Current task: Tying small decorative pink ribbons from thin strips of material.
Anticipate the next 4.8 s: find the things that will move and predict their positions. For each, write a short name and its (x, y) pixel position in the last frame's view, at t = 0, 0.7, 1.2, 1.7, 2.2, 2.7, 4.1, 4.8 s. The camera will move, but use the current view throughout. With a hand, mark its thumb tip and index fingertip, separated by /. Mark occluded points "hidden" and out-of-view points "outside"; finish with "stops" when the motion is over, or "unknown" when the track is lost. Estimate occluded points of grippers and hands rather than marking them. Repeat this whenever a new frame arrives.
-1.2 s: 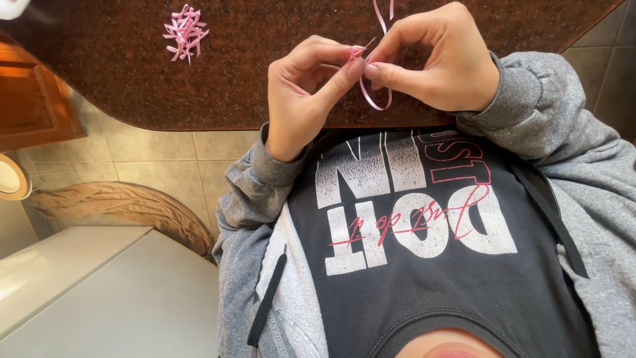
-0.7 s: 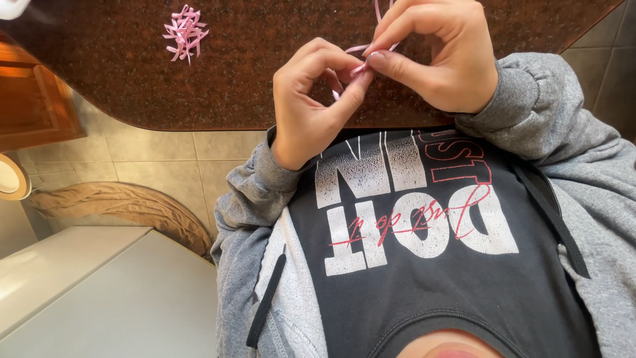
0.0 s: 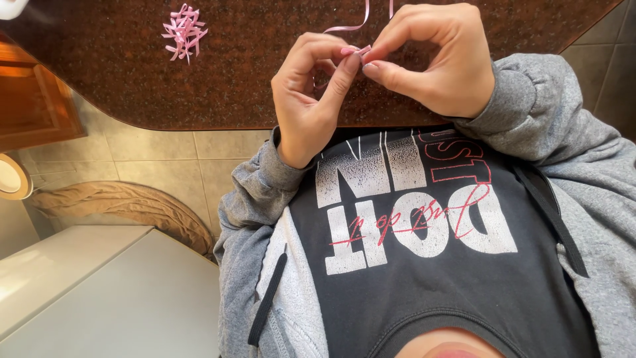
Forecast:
right hand: (361, 63)/(371, 58) (367, 57)/(372, 62) (375, 59)/(371, 60) (366, 48)/(376, 55) (369, 50)/(386, 59) (364, 67)/(361, 49) (364, 83)/(360, 58) (359, 65)/(368, 64)

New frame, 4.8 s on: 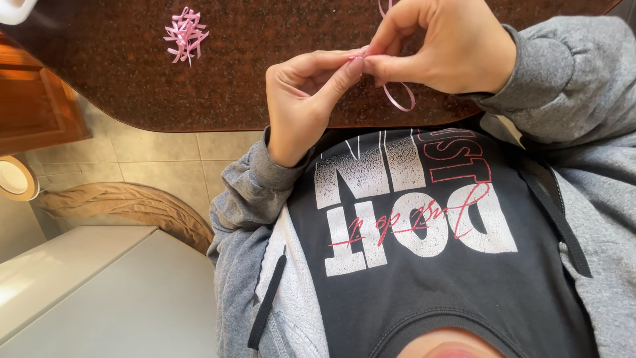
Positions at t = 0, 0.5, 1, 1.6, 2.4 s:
thin pink ribbon strip: (362, 55) (347, 61) (353, 60) (358, 59) (357, 58)
left hand: (362, 66)/(362, 55) (337, 55)/(348, 56) (349, 58)/(358, 51) (356, 71)/(361, 63) (353, 63)/(353, 70)

